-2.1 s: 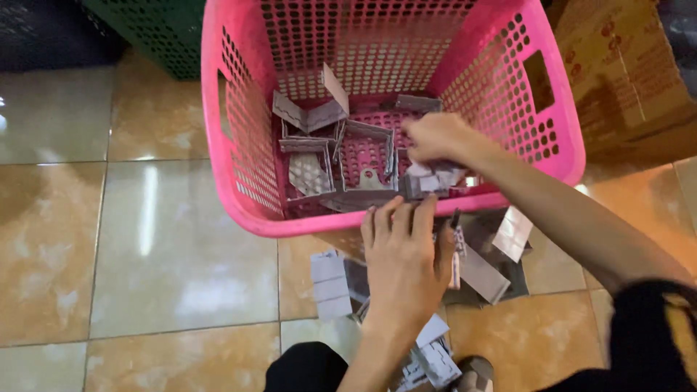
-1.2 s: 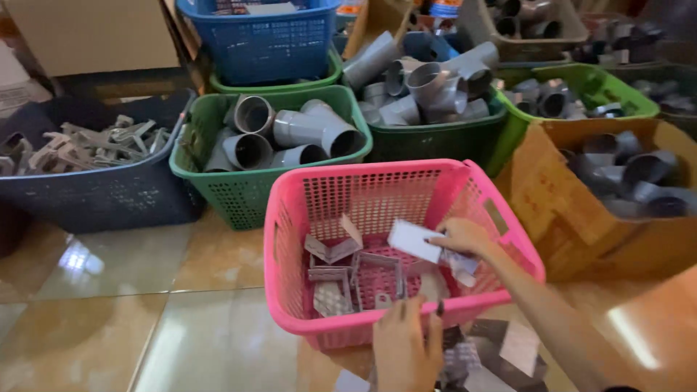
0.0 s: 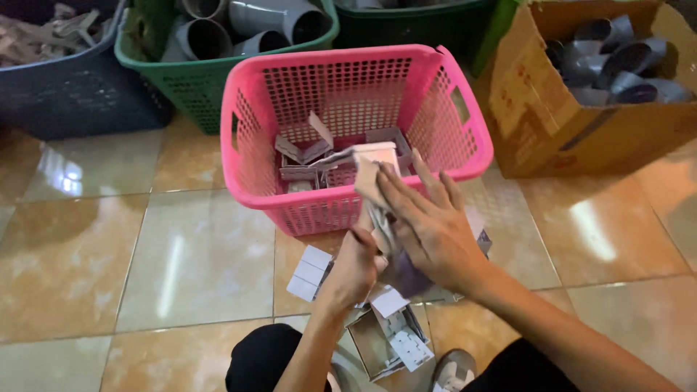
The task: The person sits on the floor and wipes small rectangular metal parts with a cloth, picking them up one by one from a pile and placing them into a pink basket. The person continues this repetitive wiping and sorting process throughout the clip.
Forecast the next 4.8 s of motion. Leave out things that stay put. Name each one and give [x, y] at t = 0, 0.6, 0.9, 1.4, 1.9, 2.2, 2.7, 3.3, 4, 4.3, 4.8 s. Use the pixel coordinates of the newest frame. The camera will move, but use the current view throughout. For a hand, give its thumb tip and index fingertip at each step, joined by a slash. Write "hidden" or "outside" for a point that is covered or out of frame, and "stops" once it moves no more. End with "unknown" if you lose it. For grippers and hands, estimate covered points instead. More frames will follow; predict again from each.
purple, pink and white cloth: [394, 240] [425, 231] [407, 204] [435, 184] [376, 199] [372, 209] [413, 236] [448, 231] [374, 198] [381, 205] [419, 229]
grey U-shaped bracket: [372, 180] [393, 225] [394, 225] [379, 204] [357, 223] [341, 216] [382, 187] [355, 183] [386, 227] [385, 214] [372, 211]
left hand: [372, 230]/[379, 200] [408, 254]/[399, 203] [406, 261]/[398, 197] [347, 230]/[369, 181] [320, 193]/[362, 185] [313, 193]/[348, 186] [353, 198]/[362, 187] [346, 185]/[356, 169] [355, 203]/[386, 201] [351, 207]/[381, 204] [343, 208]/[360, 203]
right hand: [396, 217]/[379, 178] [405, 200]/[397, 193] [400, 207]/[395, 182] [433, 170]/[436, 160] [370, 203]/[367, 181] [373, 219]/[361, 196] [389, 248]/[397, 224] [426, 212]/[418, 202] [385, 229]/[373, 221] [391, 236]/[374, 224] [402, 212]/[397, 195]

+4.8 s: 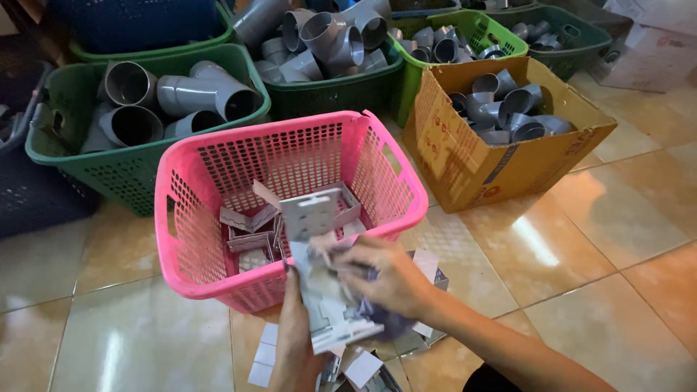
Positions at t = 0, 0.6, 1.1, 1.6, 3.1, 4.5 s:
purple, pink and white cloth: [365, 289] [376, 316] [368, 346] [416, 333] [310, 264] [389, 211]
grey U-shaped bracket: [322, 272] [297, 268] [336, 285] [271, 275] [349, 275] [338, 304]
left hand: [291, 275]/[309, 265] [275, 273]/[311, 258] [304, 279]/[322, 268] [249, 278]/[251, 264] [316, 279]/[330, 277] [319, 279]/[328, 248]
right hand: [346, 274]/[338, 259] [352, 302]/[341, 292] [341, 337]/[333, 332] [380, 309]/[375, 308] [334, 282]/[325, 266] [403, 207]/[394, 185]

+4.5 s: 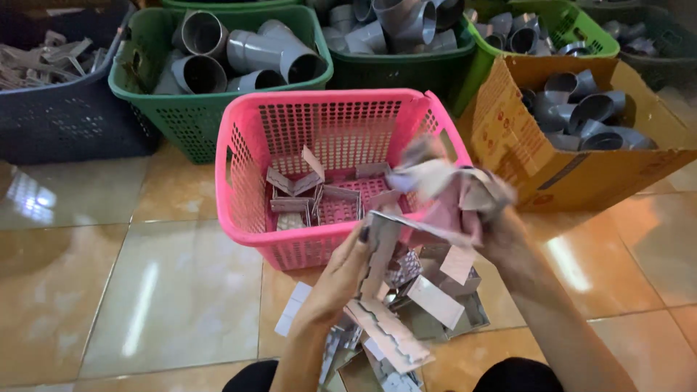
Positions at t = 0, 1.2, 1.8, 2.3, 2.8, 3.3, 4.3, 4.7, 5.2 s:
purple, pink and white cloth: [449, 191] [393, 234] [390, 220] [403, 218] [433, 195] [382, 221] [416, 261] [399, 255] [428, 195]
grey U-shaped bracket: [379, 272] [376, 257] [377, 255] [385, 244] [407, 232] [407, 284] [377, 311] [376, 292] [375, 286]
left hand: [365, 244]/[376, 217] [383, 265]/[348, 219] [399, 262]/[352, 216] [399, 270]/[356, 206] [418, 272]/[380, 220] [401, 260]/[391, 262] [377, 254]/[366, 255] [380, 246]/[364, 250] [352, 227]/[356, 219]
right hand: [467, 189]/[459, 164] [406, 230]/[415, 208] [404, 235]/[403, 205] [417, 215]/[409, 239] [443, 203]/[434, 197] [401, 237]/[396, 228] [413, 258]/[417, 242] [398, 260]/[403, 251] [432, 191]/[429, 171]

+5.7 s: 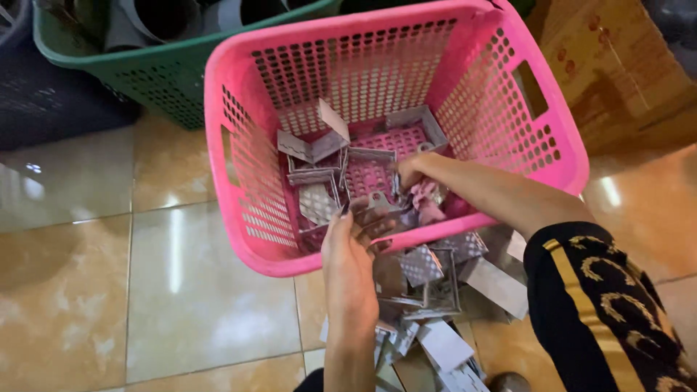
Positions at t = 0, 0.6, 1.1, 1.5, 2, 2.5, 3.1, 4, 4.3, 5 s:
purple, pink and white cloth: [427, 200] [427, 190] [451, 171] [455, 353] outside [404, 382] [510, 280] [427, 369] [418, 386] [439, 342]
grey U-shaped bracket: [368, 172] [373, 169] [402, 85] outside [345, 378] outside outside outside outside [404, 391]
left hand: [347, 214]/[361, 204] [329, 223]/[342, 211] [361, 237]/[376, 228] [368, 285]/[382, 230] [327, 276]/[353, 241] [442, 357]/[460, 322] [470, 320]/[501, 300] [338, 308]/[425, 274] [309, 323]/[415, 306] [357, 277]/[405, 253]
right hand: [418, 191]/[405, 179] [401, 177]/[412, 170] [436, 129]/[447, 116] [465, 306]/[481, 306] outside [428, 362]/[414, 308] [539, 256]/[575, 196] [448, 391]/[458, 345] outside/[450, 357] outside/[426, 335]

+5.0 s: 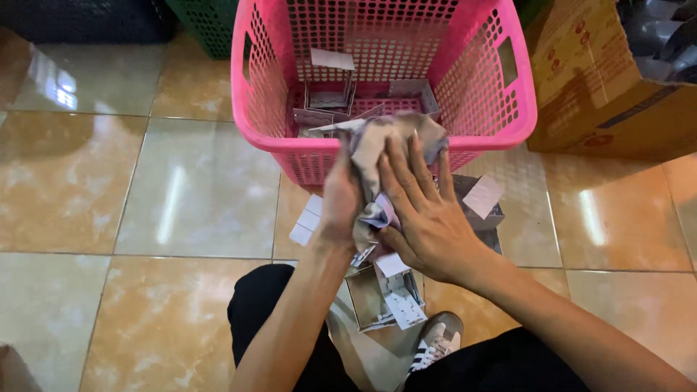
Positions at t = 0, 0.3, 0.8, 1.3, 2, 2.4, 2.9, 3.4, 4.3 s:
purple, pink and white cloth: [387, 163] [427, 162] [446, 152] [406, 173] [496, 145] [435, 213] [439, 197] [536, 140] [415, 127]
grey U-shaped bracket: [354, 147] [409, 185] [401, 175] [376, 178] [439, 184] [415, 166] [405, 134] [402, 147] hidden
left hand: [341, 135]/[379, 127] [390, 164]/[446, 163] [379, 148]/[394, 155] [369, 156]/[417, 188] [422, 160]/[435, 141] [386, 144]/[392, 144] [352, 129]/[408, 147] [364, 134]/[409, 130] unknown
right hand: [379, 219]/[379, 156] [431, 161]/[436, 113] [453, 140]/[443, 140] [408, 170]/[410, 120] [515, 108]/[513, 155] [407, 199]/[434, 232] [401, 205]/[416, 189] [559, 169]/[571, 142] [432, 133]/[425, 119]

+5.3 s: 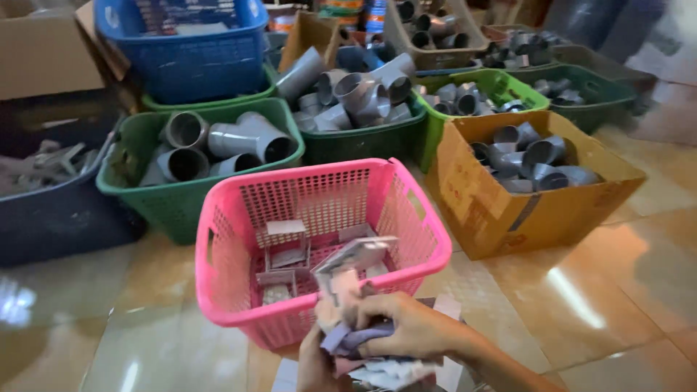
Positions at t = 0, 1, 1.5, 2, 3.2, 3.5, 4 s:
purple, pink and white cloth: [354, 327] [353, 308] [360, 318] [359, 296] [360, 263] [358, 242] [430, 367]
grey U-shaped bracket: [354, 299] [371, 329] [373, 331] [372, 330] [353, 318] [366, 333] [361, 350]
left hand: [327, 322]/[346, 315] [333, 317]/[349, 327] [333, 318]/[349, 318] [333, 319]/[366, 304] [319, 307]/[353, 305] [342, 311]/[358, 300] [357, 376]/[362, 326]
right hand: [364, 344]/[369, 333] [361, 319]/[365, 301] [361, 324]/[368, 305] [375, 306]/[375, 296] [371, 280]/[368, 265] [367, 259]/[381, 243] [396, 337]/[407, 333]

